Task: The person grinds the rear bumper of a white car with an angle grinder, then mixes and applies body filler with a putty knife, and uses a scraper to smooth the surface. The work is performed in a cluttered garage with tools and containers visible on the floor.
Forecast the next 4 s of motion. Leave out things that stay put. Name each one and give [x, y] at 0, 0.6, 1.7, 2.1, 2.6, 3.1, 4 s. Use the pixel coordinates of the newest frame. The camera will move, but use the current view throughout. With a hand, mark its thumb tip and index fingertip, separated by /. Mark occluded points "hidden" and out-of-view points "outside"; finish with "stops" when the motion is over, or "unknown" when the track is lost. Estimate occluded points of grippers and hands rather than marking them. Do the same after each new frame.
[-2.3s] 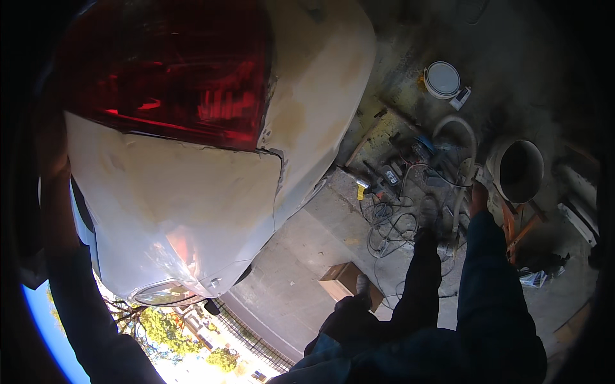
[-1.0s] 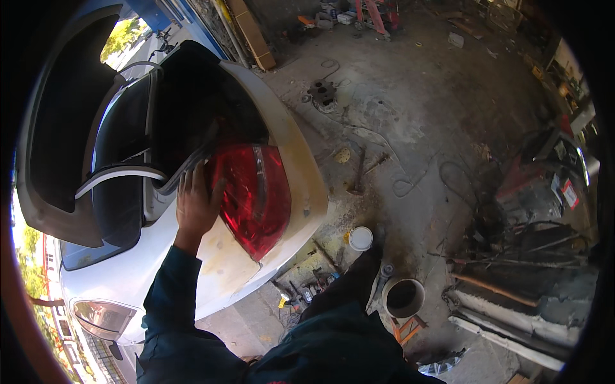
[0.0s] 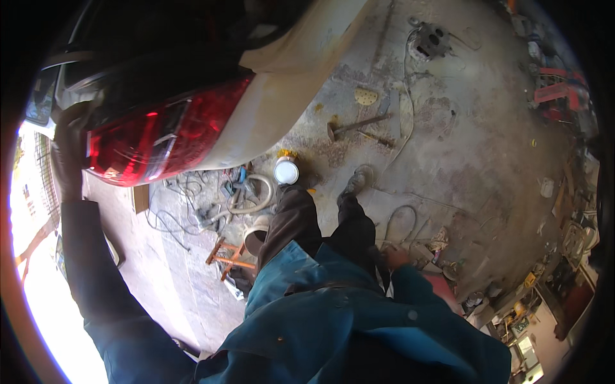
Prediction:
left hand: [63, 132]/[80, 105] [71, 126]/[73, 110] [73, 138]/[102, 126] [83, 142]/[98, 136] [102, 166]/[97, 173] [355, 190]/[354, 197] [458, 160]/[459, 158]
right hand: [385, 244]/[384, 245] [399, 216]/[398, 216] [385, 38]/[383, 38] outside outside [327, 24]/[329, 27] [309, 120]/[310, 117]

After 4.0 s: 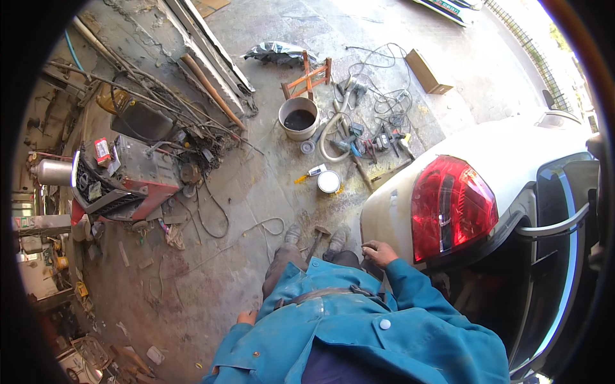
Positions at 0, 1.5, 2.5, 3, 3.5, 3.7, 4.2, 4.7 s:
metal filler scraper blade: hidden [96, 189] [96, 189] [107, 201] [127, 178] [171, 149] [304, 153] [408, 194]
metal filler scraper blade: hidden [96, 189] [96, 189] [107, 201] [127, 178] [172, 149] [309, 159] [420, 210]
left hand: [257, 309]/[254, 309] [218, 265]/[218, 266] [123, 218]/[119, 218] [111, 204]/[100, 200] [116, 175]/[119, 174] [175, 144]/[178, 143] [253, 106]/[257, 104] [279, 104]/[279, 103]
right hand: [364, 249]/[363, 248] [356, 226]/[356, 228] [321, 164]/[323, 166] [291, 203]/[295, 210] [225, 175]/[232, 174] [192, 152]/[202, 146] [309, 166]/[313, 164] [405, 231]/[413, 233]

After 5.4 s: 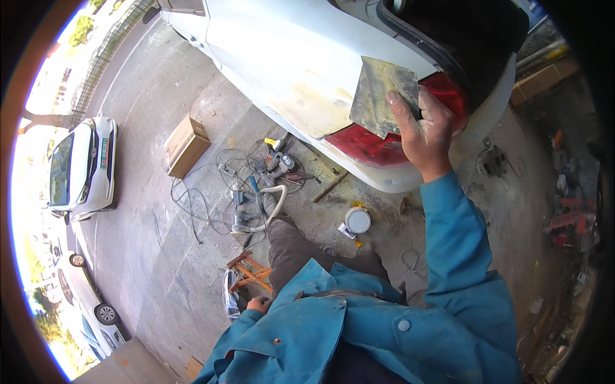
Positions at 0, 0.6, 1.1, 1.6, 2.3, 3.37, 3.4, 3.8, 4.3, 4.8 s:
metal filler scraper blade: [373, 98] [379, 124] [379, 269] [341, 270] [351, 241] [356, 222] [357, 217] [360, 204] [363, 212] [363, 214]
metal filler scraper blade: [394, 96] [407, 123] [388, 271] [348, 275] [355, 244] [369, 238] [371, 240] [365, 238] stops
left hand: [268, 300]/[266, 298] [208, 199]/[207, 198] [261, 248]/[262, 242] [241, 206]/[241, 201] [324, 222]/[325, 220] [348, 217]/[352, 215] [350, 212]/[355, 210] [349, 211]/[357, 204] [345, 230]/[357, 211] [345, 231]/[357, 211]
right hand: [393, 96]/[397, 92] [435, 131]/[443, 114] [391, 272]/[389, 270] [352, 276]/[349, 276] [354, 245]/[351, 245] [368, 234]/[374, 234] [372, 236]/[378, 237] [367, 236]/[370, 237] [365, 235]/[365, 234] [361, 236]/[363, 236]

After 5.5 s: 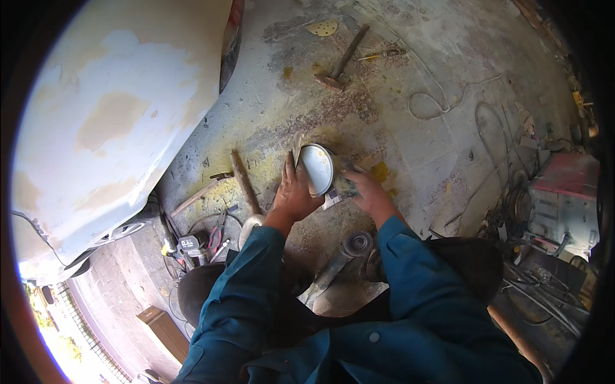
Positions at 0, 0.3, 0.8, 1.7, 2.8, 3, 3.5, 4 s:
metal filler scraper blade: [298, 151] [240, 164] [289, 187] [289, 185] [315, 163] [296, 142] [282, 243] [219, 266]
metal filler scraper blade: [345, 179] [332, 157] [327, 166] [319, 181] [368, 129] [362, 113] [379, 214] [238, 280]
round white can lid: [315, 169] [241, 159] [293, 183] [294, 181] [324, 170] [317, 179] stops
left hand: [321, 195]/[299, 158] [263, 169]/[263, 174] [308, 187]/[310, 200] [313, 189]/[312, 196] [311, 193]/[305, 170] [298, 175]/[295, 160] [262, 272]/[232, 232] [203, 284]/[209, 230]
right hand: [341, 175]/[337, 169] [332, 157]/[333, 148] [322, 165]/[321, 165] [321, 173]/[320, 169] [377, 122]/[370, 105] [373, 107]/[363, 87] [389, 241]/[367, 177] [281, 284]/[231, 286]

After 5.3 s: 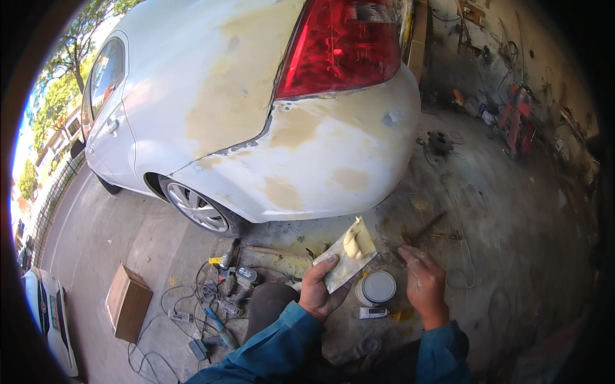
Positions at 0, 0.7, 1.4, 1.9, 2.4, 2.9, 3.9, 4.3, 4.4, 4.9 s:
metal filler scraper blade: [345, 255] [349, 263] [330, 251] [301, 242] [302, 242] [300, 242] [340, 260] [311, 245] stops
metal filler scraper blade: [392, 252] [378, 275] [381, 246] [309, 84] [290, 84] [318, 136] [371, 266] [413, 307] [403, 321] [393, 329]
left hand: [333, 260]/[346, 244] [341, 263]/[349, 250] [320, 253]/[331, 240] [287, 244]/[297, 229] [290, 245]/[300, 229] [288, 244]/[298, 227] [325, 259]/[334, 247] [298, 246]/[309, 236] stops
right hand: [412, 262]/[405, 249] [384, 277]/[382, 264] [387, 251]/[390, 248] [315, 79]/[328, 83] [293, 78]/[303, 83] [325, 142]/[336, 145] [379, 271]/[381, 263] [420, 303]/[421, 306] [408, 315]/[409, 318] [393, 330]/[395, 332]

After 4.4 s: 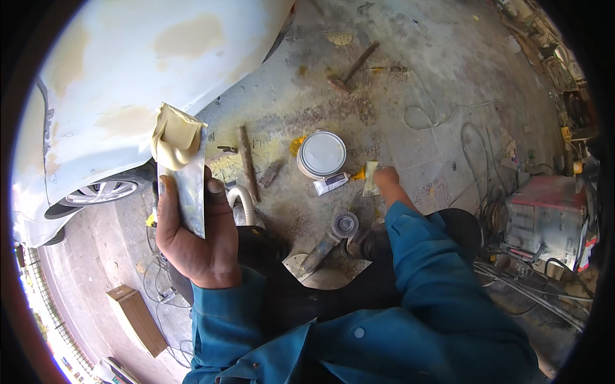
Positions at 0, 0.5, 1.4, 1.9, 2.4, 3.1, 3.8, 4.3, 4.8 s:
metal filler scraper blade: [181, 171] [183, 162] [204, 160] [240, 151] [241, 167] [242, 145] [220, 149] [273, 161] [259, 150]
metal filler scraper blade: [372, 179] [365, 188] [362, 186] [359, 81] [320, 125] [279, 177] [293, 167] [313, 129] [273, 148]
left hand: [159, 189]/[170, 160] [161, 180]/[174, 149] [179, 175]/[192, 149] [217, 161]/[231, 131] [212, 169]/[239, 135] [209, 167]/[227, 159] [206, 163]/[233, 145] [237, 164]/[264, 145] [235, 163]/[267, 156]
right hand: [375, 170]/[378, 173] [364, 189]/[368, 191] [368, 182]/[363, 184] [368, 87]/[362, 81] [356, 140]/[313, 133] [317, 193]/[279, 188] [334, 163]/[310, 149] [335, 154]/[309, 123] [310, 178]/[272, 166]

